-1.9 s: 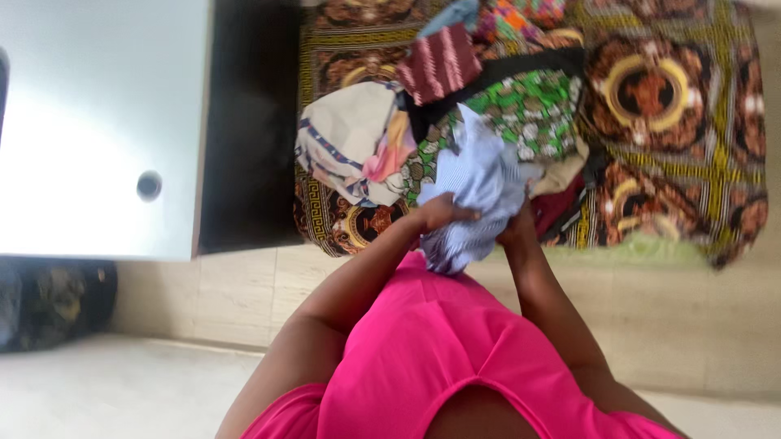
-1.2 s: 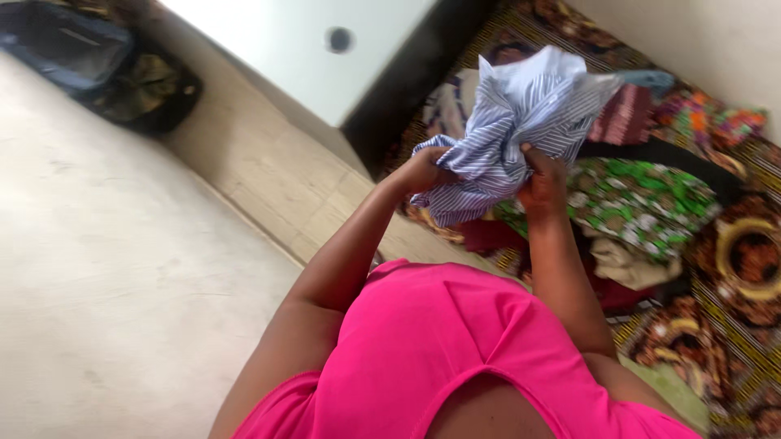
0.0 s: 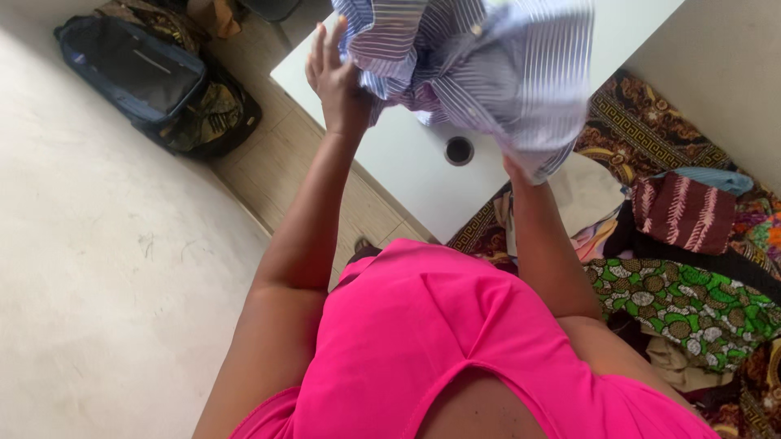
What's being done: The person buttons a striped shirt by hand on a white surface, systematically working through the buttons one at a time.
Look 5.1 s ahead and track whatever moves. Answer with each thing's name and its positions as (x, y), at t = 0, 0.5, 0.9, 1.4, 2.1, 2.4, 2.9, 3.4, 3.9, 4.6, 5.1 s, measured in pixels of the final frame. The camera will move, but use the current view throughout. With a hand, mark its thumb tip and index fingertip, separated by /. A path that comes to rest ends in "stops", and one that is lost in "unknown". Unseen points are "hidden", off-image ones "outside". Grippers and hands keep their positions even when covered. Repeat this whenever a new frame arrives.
blue and white striped shirt: (476, 67) (437, 111) (439, 102) (430, 106) (410, 100) (415, 99) (412, 96) (419, 84) (435, 66) (454, 74) (465, 79)
left hand: (380, 81)/(375, 59) (402, 117)/(399, 113) (433, 138)/(435, 127) (426, 134)/(427, 126) (429, 140)/(430, 143) (429, 129)/(431, 137) (424, 117)/(428, 125) (471, 35)/(478, 53) outside/(484, 9) unknown
right hand: (499, 117)/(502, 92) (540, 153)/(546, 137) (543, 174)/(555, 156) (514, 155)/(529, 137) (432, 168)/(427, 165) (467, 134)/(476, 119) (434, 140)/(435, 136) (457, 74)/(467, 51) (486, 39)/(493, 21) unknown

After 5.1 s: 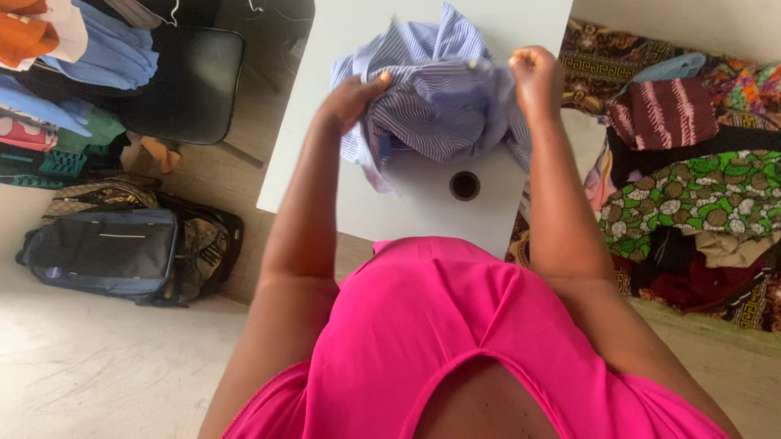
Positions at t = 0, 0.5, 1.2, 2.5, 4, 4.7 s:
blue and white striped shirt: (430, 98) (438, 107) (447, 110) (453, 118) (445, 119) (438, 103)
left hand: (390, 76)/(389, 82) (475, 183)/(464, 181) (441, 103)/(433, 88) (465, 169)/(462, 163) (421, 105)/(426, 103) (306, 27)/(303, 22)
right hand: (513, 54)/(514, 60) (459, 104)/(453, 110) (474, 95)/(469, 96) (489, 98)/(489, 95) (456, 128)/(457, 118) (488, 124)/(491, 110)

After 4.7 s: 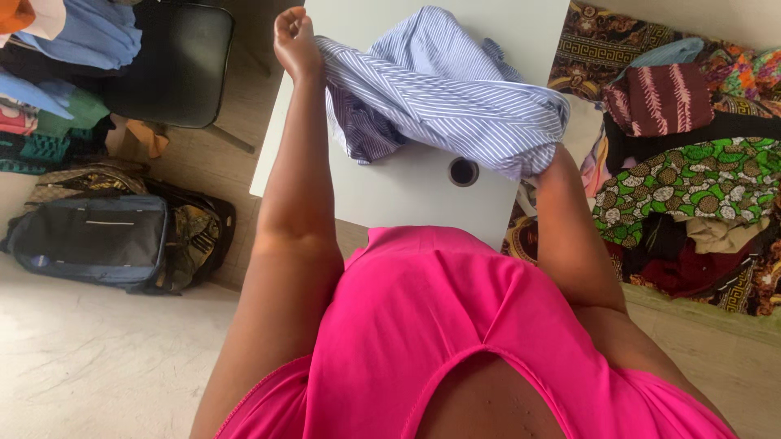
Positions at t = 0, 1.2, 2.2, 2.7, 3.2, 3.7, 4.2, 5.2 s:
blue and white striped shirt: (439, 98) (423, 94) (419, 104) (418, 107) (418, 104) (419, 104) (419, 103) (417, 97)
left hand: (304, 14)/(301, 9) (462, 121)/(457, 96) (411, 142)/(398, 135) (421, 157)/(404, 132) (436, 139)/(420, 124) (419, 133)/(415, 125) (427, 132)/(427, 130) (426, 130)/(423, 130)
right hand: (491, 120)/(494, 105) (495, 88)/(499, 75) (458, 104)/(461, 104) (468, 91)/(469, 96) (451, 119)/(445, 105) (437, 130)/(437, 128) (431, 134)/(433, 132) (441, 128)/(446, 129)

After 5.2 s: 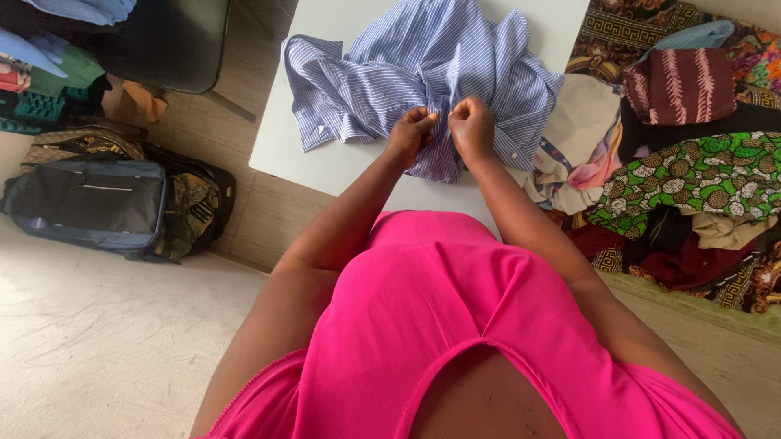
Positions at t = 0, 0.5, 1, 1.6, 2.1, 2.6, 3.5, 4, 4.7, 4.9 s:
left hand: (435, 115)/(432, 115) (437, 116)/(436, 111) (439, 118)/(434, 114) (435, 117)/(438, 117) (440, 117)/(437, 115) (442, 116)/(439, 115) (441, 114)/(439, 111) (440, 110)/(439, 110) (420, 108)/(420, 104) (430, 113)/(436, 108)
right hand: (451, 114)/(456, 115) (445, 114)/(448, 113) (446, 113)/(447, 112) (446, 114)/(445, 111) (447, 113)/(444, 109) (447, 108)/(450, 101) (446, 106)/(449, 99) (447, 106)/(451, 98) (430, 119)/(431, 116) (440, 104)/(440, 99)

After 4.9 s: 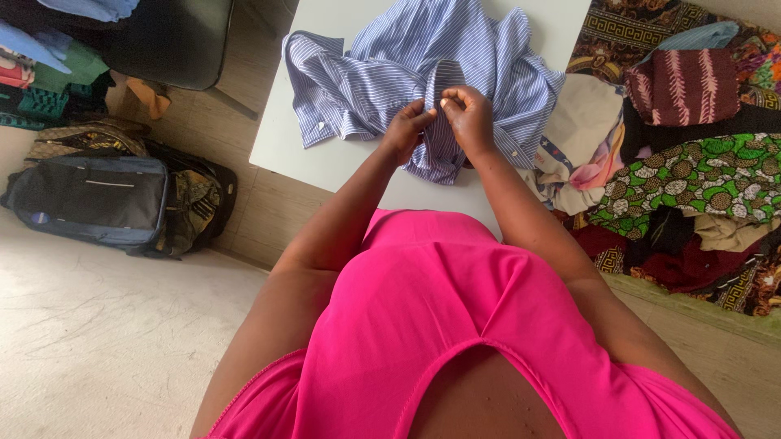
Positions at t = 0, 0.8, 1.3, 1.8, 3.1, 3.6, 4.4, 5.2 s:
left hand: (433, 111)/(439, 106) (439, 125)/(445, 117) (429, 97)/(442, 100) (422, 90)/(426, 93) (439, 99)/(437, 93) (441, 100)/(437, 94) stops
right hand: (443, 102)/(443, 97) (442, 98)/(441, 88) (447, 94)/(448, 93) (458, 92)/(460, 92) (447, 96)/(448, 95) (445, 94)/(453, 88) (453, 92)/(461, 87) (452, 94)/(462, 87)

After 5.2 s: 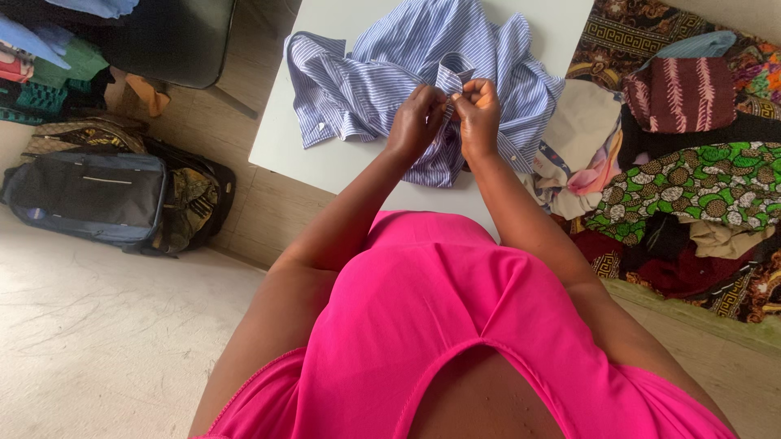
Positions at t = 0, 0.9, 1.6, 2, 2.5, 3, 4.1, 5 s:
blue and white striped shirt: (428, 79) (427, 79) (428, 80) (436, 81) (451, 81) (470, 86) (466, 51) (473, 67)
left hand: (444, 106)/(441, 100) (440, 101)/(438, 103) (433, 103)/(433, 97) (433, 93)/(438, 96) (456, 96)/(447, 94) (356, 100)/(333, 93) outside (516, 133)/(520, 135)
right hand: (455, 95)/(464, 89) (449, 95)/(457, 89) (452, 92)/(455, 83) (464, 91)/(467, 85) (474, 89)/(476, 85) (494, 97)/(513, 71) unknown

